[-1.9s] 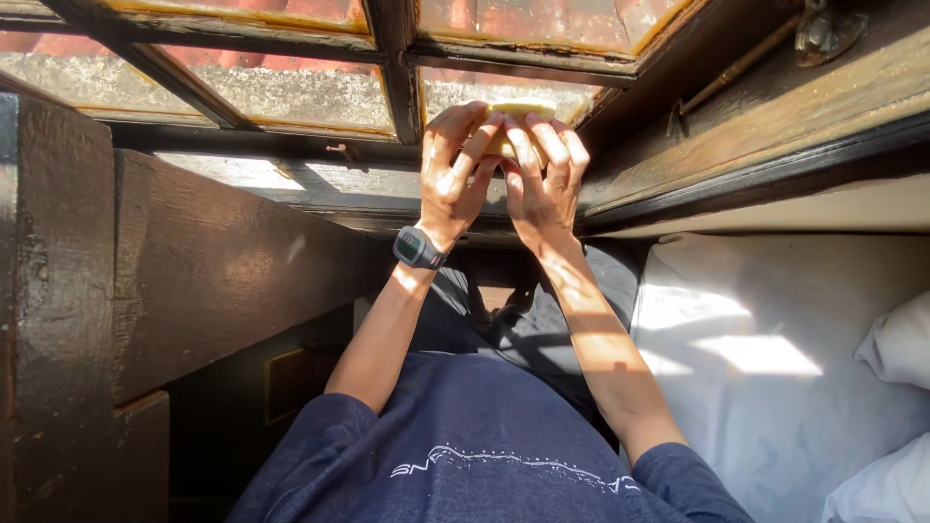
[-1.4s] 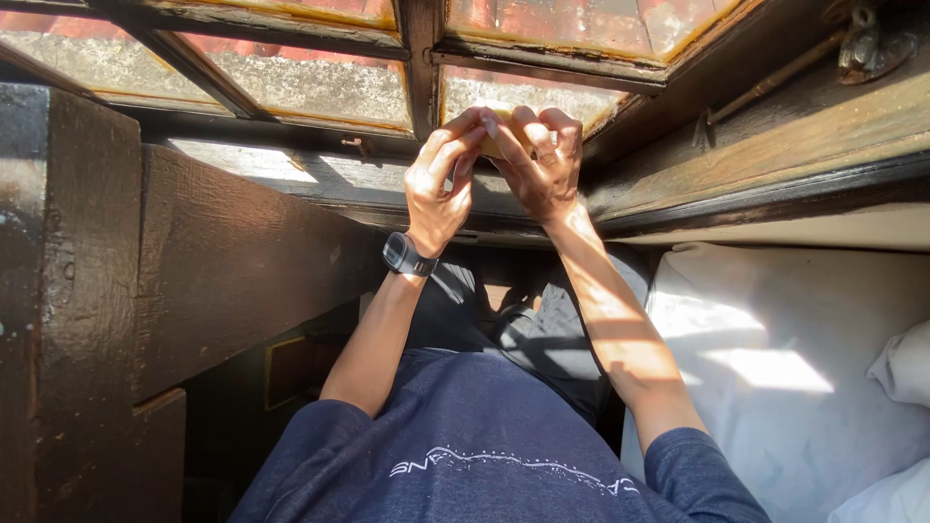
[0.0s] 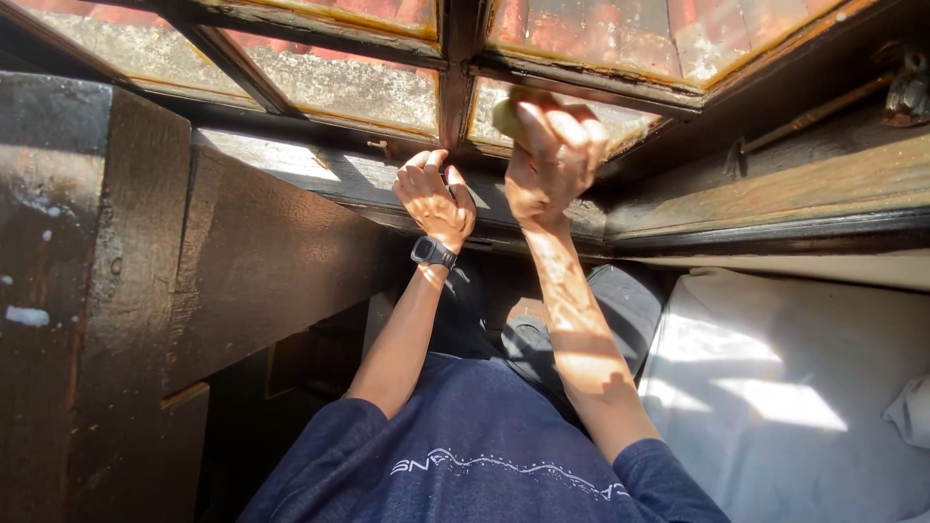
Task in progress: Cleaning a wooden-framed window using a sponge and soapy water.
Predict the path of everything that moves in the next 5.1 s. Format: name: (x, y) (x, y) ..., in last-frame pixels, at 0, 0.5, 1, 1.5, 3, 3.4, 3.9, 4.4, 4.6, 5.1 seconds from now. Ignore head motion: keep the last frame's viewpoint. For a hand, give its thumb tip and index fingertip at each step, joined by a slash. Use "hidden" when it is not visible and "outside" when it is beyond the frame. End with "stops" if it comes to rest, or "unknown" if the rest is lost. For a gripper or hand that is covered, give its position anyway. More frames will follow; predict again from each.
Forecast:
yellow sponge: (523, 119) (512, 129) (497, 125) (483, 128) (569, 167) outside hidden hidden hidden outside
left hand: (449, 169)/(445, 152) (448, 173)/(444, 153) (450, 171)/(448, 152) (448, 169)/(445, 150) (440, 145)/(433, 124) (440, 134)/(429, 112) (440, 124)/(424, 101) (421, 121)/(406, 97) (422, 110)/(401, 82) (434, 105)/(414, 76)
right hand: (527, 120)/(522, 114) (517, 126)/(508, 117) (500, 125)/(474, 127) (505, 146)/(478, 125) (598, 167)/(597, 118) outside unknown

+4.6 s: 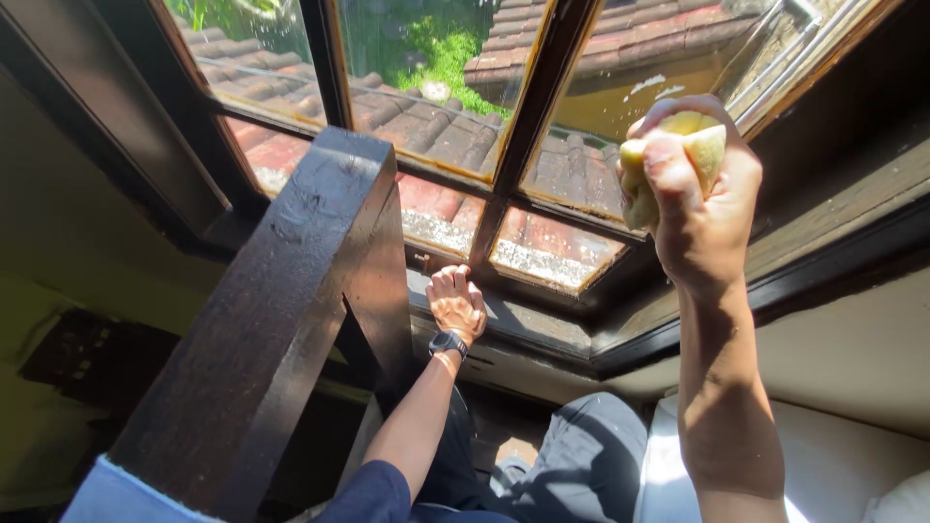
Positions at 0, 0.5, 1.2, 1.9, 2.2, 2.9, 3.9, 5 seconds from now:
yellow sponge: (673, 163) (618, 171) outside (464, 40) outside (466, 33) (437, 107) outside
left hand: (473, 292)/(465, 271) (479, 293)/(472, 272) (482, 321)/(476, 301) (486, 319)/(469, 291) (490, 319)/(474, 289) (492, 320)/(476, 283) (494, 321)/(479, 296) (494, 325)/(476, 287)
right hand: (652, 143)/(643, 131) (585, 154)/(586, 141) outside (480, 34)/(475, 29) outside (486, 32)/outside (465, 141)/(440, 108) outside

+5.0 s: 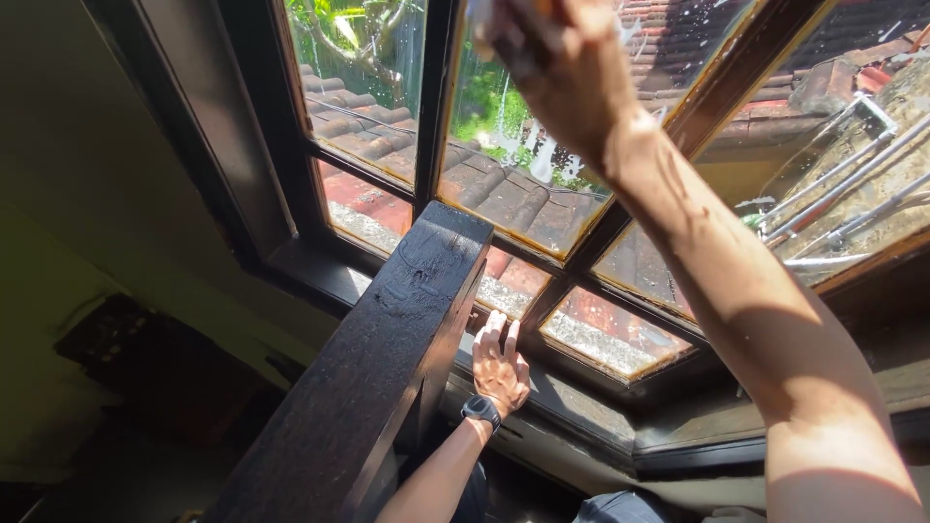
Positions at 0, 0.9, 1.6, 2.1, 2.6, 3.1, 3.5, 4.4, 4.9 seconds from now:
yellow sponge: (491, 23) (489, 120) (488, 128) (467, 162) (514, 203) (542, 232) (585, 193) (526, 132) (464, 198)
right hand: (494, 12)/(490, 2) (520, 109)/(495, 104) (511, 133)/(495, 126) (495, 154)/(475, 148) (538, 203)/(523, 196) (545, 232)/(549, 229) (588, 209)/(587, 206) (523, 153)/(517, 132) (475, 192)/(475, 199)

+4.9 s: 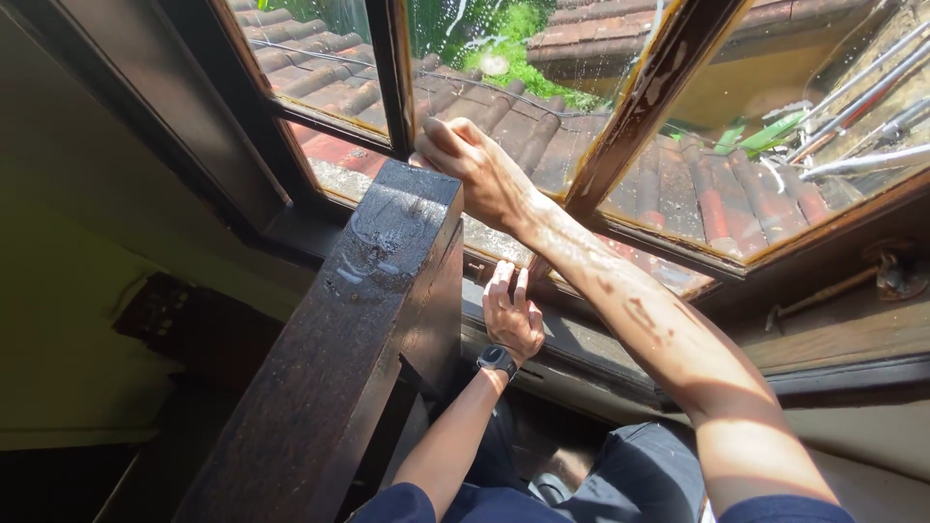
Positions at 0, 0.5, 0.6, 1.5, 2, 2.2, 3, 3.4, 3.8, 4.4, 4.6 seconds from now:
yellow sponge: (424, 153) (456, 171) (460, 177) (509, 69) (456, 60) (476, 150) (541, 317) (517, 277) (516, 262) (542, 285) (469, 244)
left hand: (527, 302)/(521, 272) (526, 304)/(521, 274) (528, 304)/(522, 272) (531, 315)/(522, 279) (529, 312)/(520, 274) (530, 315)/(521, 278) (534, 328)/(538, 285) (527, 288)/(503, 274) (527, 257)/(507, 257) (549, 285)/(521, 269) (479, 238)/(479, 250)
right hand: (435, 144)/(437, 151) (459, 173)/(460, 173) (462, 179)/(465, 178) (509, 98)/(497, 81) (467, 84)/(458, 73) (483, 152)/(460, 144) (547, 327)/(558, 302) (563, 351)/(568, 323) (571, 355)/(560, 344) (577, 362)/(565, 351) (579, 362)/(567, 353)

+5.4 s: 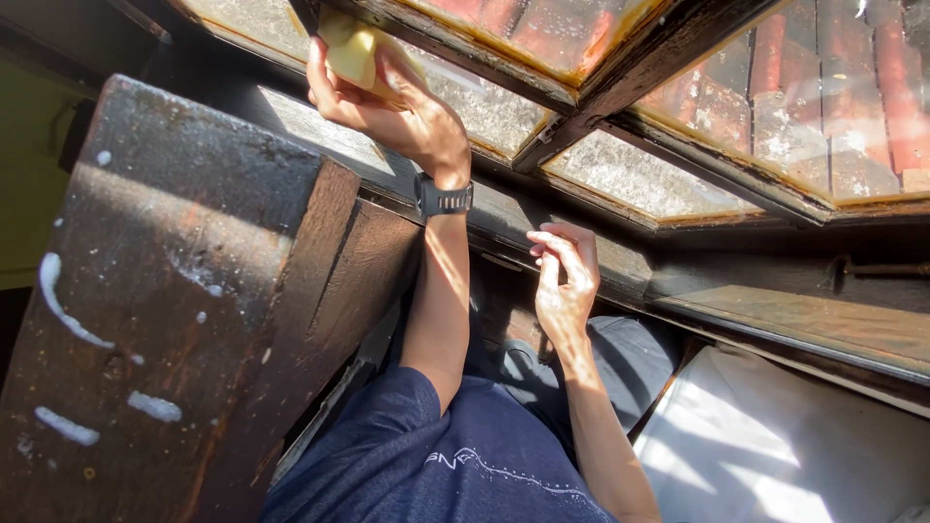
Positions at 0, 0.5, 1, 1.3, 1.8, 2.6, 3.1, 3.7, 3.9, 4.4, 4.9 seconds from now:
yellow sponge: (357, 52) (364, 55) (410, 72) (413, 116) (438, 120) (503, 132) (505, 149) (496, 157) (499, 164) (479, 120) (438, 90)
left hand: (374, 66)/(321, 52) (385, 60)/(348, 71) (404, 80)/(396, 65) (418, 115)/(394, 105) (449, 119)/(426, 114) (502, 120)/(490, 121) (494, 150)/(501, 146) (484, 161)/(494, 160) (487, 163)/(497, 162) (500, 120)/(465, 96) (456, 84)/(419, 81)

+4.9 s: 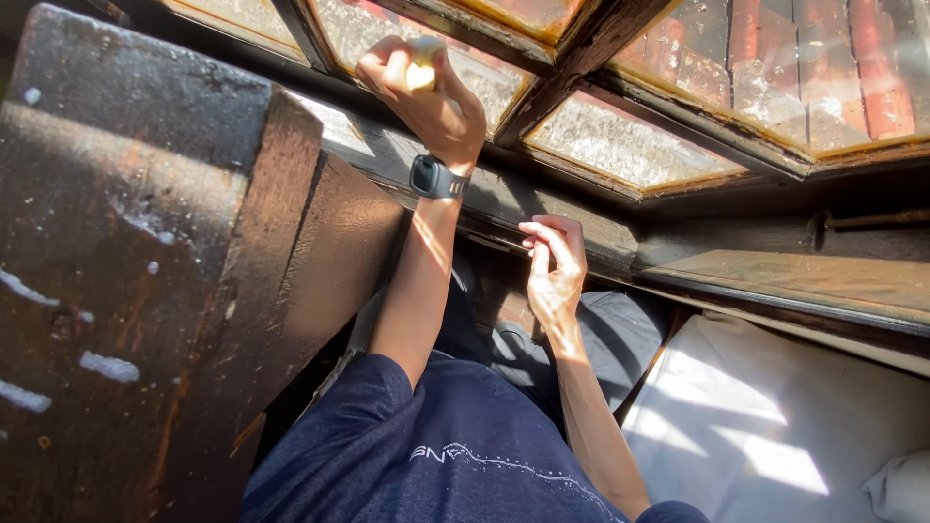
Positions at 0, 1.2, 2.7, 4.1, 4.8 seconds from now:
yellow sponge: (421, 65) (333, 42) (362, 63) (477, 109) (499, 102)
left hand: (439, 59)/(402, 56) (323, 14)/(306, 17) (347, 66)/(348, 57) (488, 103)/(490, 98) (492, 111)/(515, 108)

